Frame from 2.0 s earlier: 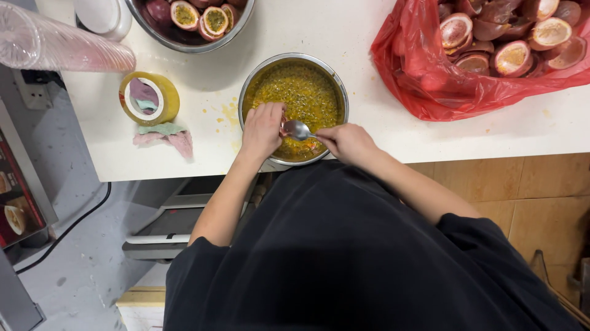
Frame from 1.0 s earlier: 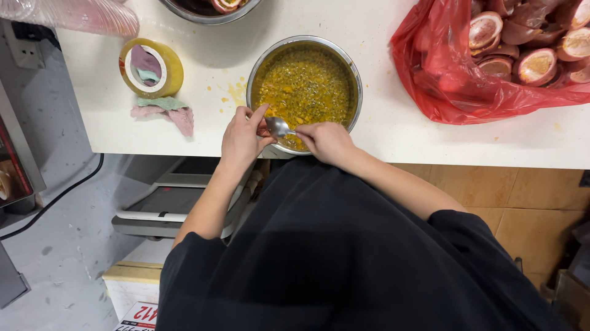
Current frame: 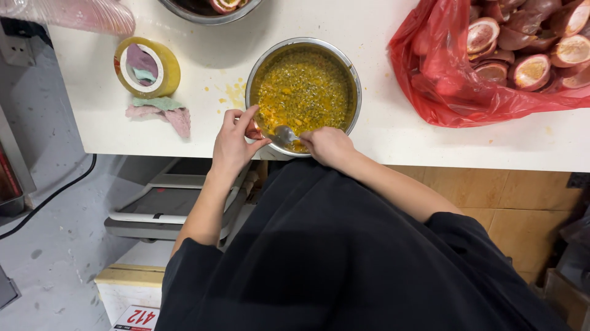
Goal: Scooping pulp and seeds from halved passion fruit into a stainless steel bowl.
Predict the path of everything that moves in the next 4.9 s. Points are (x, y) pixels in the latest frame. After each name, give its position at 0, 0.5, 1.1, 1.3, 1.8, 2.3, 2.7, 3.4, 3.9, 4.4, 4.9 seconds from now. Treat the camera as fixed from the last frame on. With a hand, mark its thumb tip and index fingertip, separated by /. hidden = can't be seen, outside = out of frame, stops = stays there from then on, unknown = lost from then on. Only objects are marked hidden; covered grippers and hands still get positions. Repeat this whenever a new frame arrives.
metal spoon: (289, 137) (300, 123) (291, 120) (323, 83) (575, 12) (470, 32) (439, 46) (378, 58) (334, 99) (319, 108) (320, 123)
passion fruit half: (252, 129) (249, 124) (256, 123) (302, 120) hidden hidden hidden hidden hidden hidden hidden
passion fruit half: hidden hidden hidden hidden hidden hidden hidden (273, 40) (297, 92) (300, 108) (299, 117)
left hand: (269, 143)/(257, 107) (266, 140)/(250, 109) (273, 139)/(253, 107) (310, 140)/(301, 95) (294, 99)/(276, 62) outside outside (288, 54)/(268, 25) (310, 102)/(300, 76) (318, 124)/(307, 93) (304, 128)/(303, 106)
right hand: (302, 142)/(301, 139) (317, 130)/(315, 127) (308, 131)/(307, 127) (314, 134)/(327, 95) (499, 64)/(567, 33) (432, 66)/(457, 46) (412, 78)/(432, 57) (367, 99)/(377, 73) (355, 121)/(350, 106) (342, 130)/(332, 112) (340, 135)/(332, 126)

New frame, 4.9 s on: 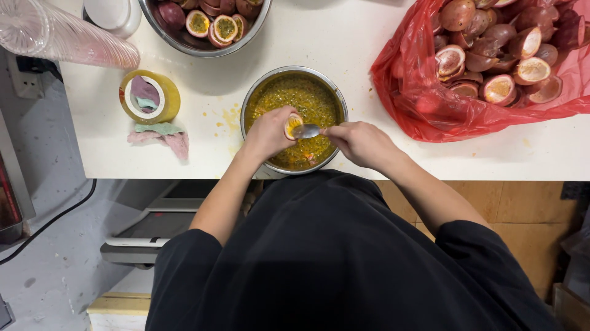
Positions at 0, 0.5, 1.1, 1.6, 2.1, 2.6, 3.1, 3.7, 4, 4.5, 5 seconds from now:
metal spoon: (313, 131) (310, 133) (318, 125) (307, 134) (308, 134) (316, 124) (311, 129) (295, 137) (266, 134) (262, 129) (282, 129)
passion fruit half: (292, 127) (292, 125) (287, 128) (291, 122) (293, 120) (290, 119) (271, 123) (246, 133) (244, 134) (241, 131) (250, 126)
left hand: (298, 137)/(296, 117) (295, 135)/(295, 116) (290, 138)/(287, 118) (288, 131)/(290, 114) (287, 126)/(292, 115) (284, 123)/(294, 104) (270, 132)/(276, 105) (253, 146)/(244, 113) (250, 146)/(241, 114) (250, 144)/(238, 112) (256, 141)/(247, 107)
right hand: (331, 141)/(324, 134) (329, 140)/(323, 135) (338, 140)/(327, 131) (326, 142)/(319, 141) (324, 143)/(316, 141) (336, 139)/(328, 135) (330, 143)/(322, 133) (312, 148)/(304, 139) (285, 146)/(275, 138) (281, 142)/(271, 133) (298, 140)/(289, 130)

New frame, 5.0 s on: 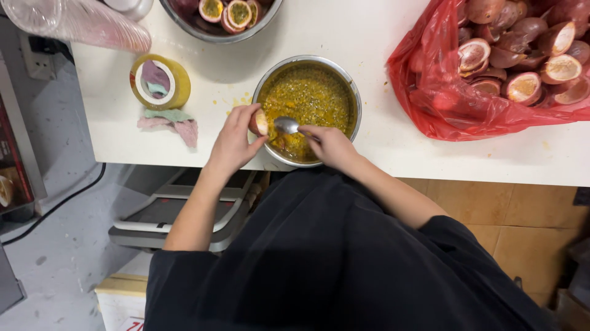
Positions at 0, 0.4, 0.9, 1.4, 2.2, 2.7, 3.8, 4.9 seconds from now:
metal spoon: (291, 127) (331, 91) outside (508, 65) (391, 75) (333, 117) (339, 137) (308, 132)
passion fruit half: (259, 122) (327, 124) (526, 34) (526, 34) (526, 34) (526, 34) (526, 34) hidden
passion fruit half: (239, 14) (239, 14) (239, 14) (237, 9) (286, 62) (301, 104) (314, 118) (288, 103)
left hand: (265, 140)/(257, 105) (324, 148)/(325, 97) (245, 35)/(221, 5) (242, 29)/outside (296, 66)/(291, 52) (286, 86)/(306, 91) (314, 104)/(324, 109) (286, 90)/(296, 96)
right hand: (308, 139)/(299, 128) (322, 137)/(351, 86) (525, 40)/outside (465, 96)/(511, 75) (385, 115)/(400, 82) (355, 142)/(348, 119) (361, 155)/(348, 142) (323, 154)/(312, 141)

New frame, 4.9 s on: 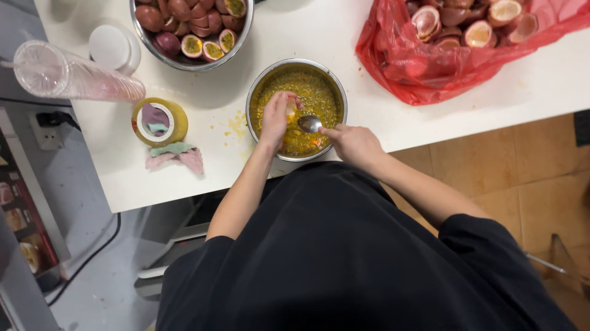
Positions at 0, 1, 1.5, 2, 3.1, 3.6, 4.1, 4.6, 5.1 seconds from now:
metal spoon: (314, 126) (300, 125) (303, 125) (311, 124) (286, 128) (292, 135) (288, 86) outside (437, 33)
passion fruit half: (290, 107) (287, 114) (288, 109) (295, 111) (263, 119) (251, 116) (290, 116) outside outside
left hand: (286, 95)/(296, 99) (285, 100)/(295, 105) (288, 98)/(297, 102) (296, 101)/(306, 102) (267, 114)/(264, 104) (255, 113)/(253, 101) (288, 107)/(281, 92) (217, 68)/(208, 60) (220, 57)/(213, 32)
right hand: (333, 143)/(320, 133) (320, 145)/(307, 130) (319, 133)/(310, 128) (326, 135)/(319, 127) (301, 141)/(292, 132) (310, 146)/(298, 137) (290, 129)/(301, 74) (454, 16)/outside (404, 65)/(443, 35)

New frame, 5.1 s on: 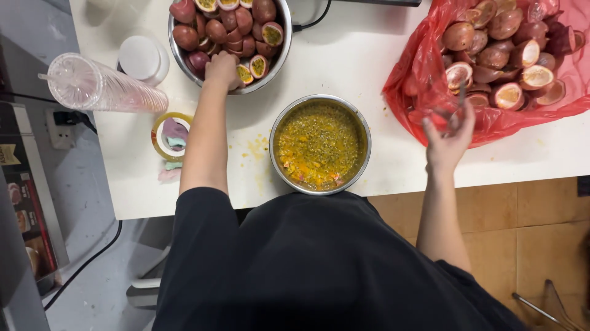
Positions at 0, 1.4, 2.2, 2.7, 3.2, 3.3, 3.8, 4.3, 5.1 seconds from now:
metal spoon: (461, 97) (333, 145) (331, 163) (325, 162) (325, 158) (328, 154) (322, 159) (320, 163) (316, 165)
passion fruit half: (242, 74) (315, 141) (312, 149) (308, 143) (308, 141) (309, 140) (308, 151) stops
left hand: (241, 87)/(236, 62) (333, 167)/(323, 129) (312, 166)/(318, 143) (307, 162)/(311, 141) (305, 155)/(314, 144) (311, 147)/(316, 142) (303, 167)/(313, 147) stops
right hand: (424, 122)/(466, 100) (354, 163)/(346, 152) (350, 174)/(341, 166) (345, 171)/(336, 163) (342, 167)/(333, 163) (344, 166)/(335, 161) (344, 174)/(331, 163) (345, 177)/(331, 167) (333, 174)/(329, 169)

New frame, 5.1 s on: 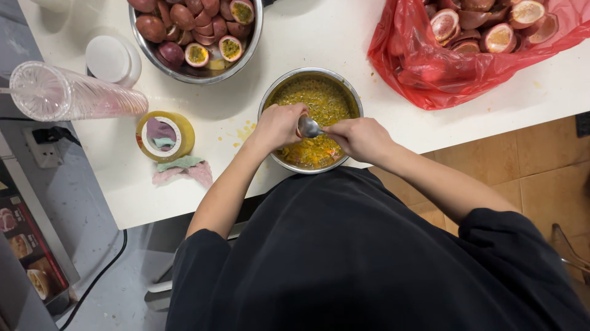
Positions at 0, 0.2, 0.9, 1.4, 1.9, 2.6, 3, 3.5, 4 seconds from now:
metal spoon: (313, 130) (319, 130) (318, 129) (318, 129) (335, 126) (318, 136) (306, 145) (307, 144) (329, 124)
passion fruit half: (301, 125) (303, 124) (301, 117) (302, 118) (301, 111) (284, 138) (284, 139) (278, 136) (294, 129)
left hand: (300, 134)/(304, 112) (300, 135)/(304, 115) (297, 125)/(305, 107) (303, 116)/(309, 109) (307, 111)/(312, 102) (283, 152)/(283, 126) (284, 150)/(284, 125) (281, 149)/(277, 122) (297, 144)/(294, 113)
right hand: (332, 137)/(327, 132) (335, 135)/(330, 131) (335, 134)/(330, 138) (332, 134)/(327, 139) (352, 134)/(346, 139) (333, 144)/(329, 139) (322, 153)/(317, 148) (323, 151)/(318, 147) (342, 138)/(342, 130)

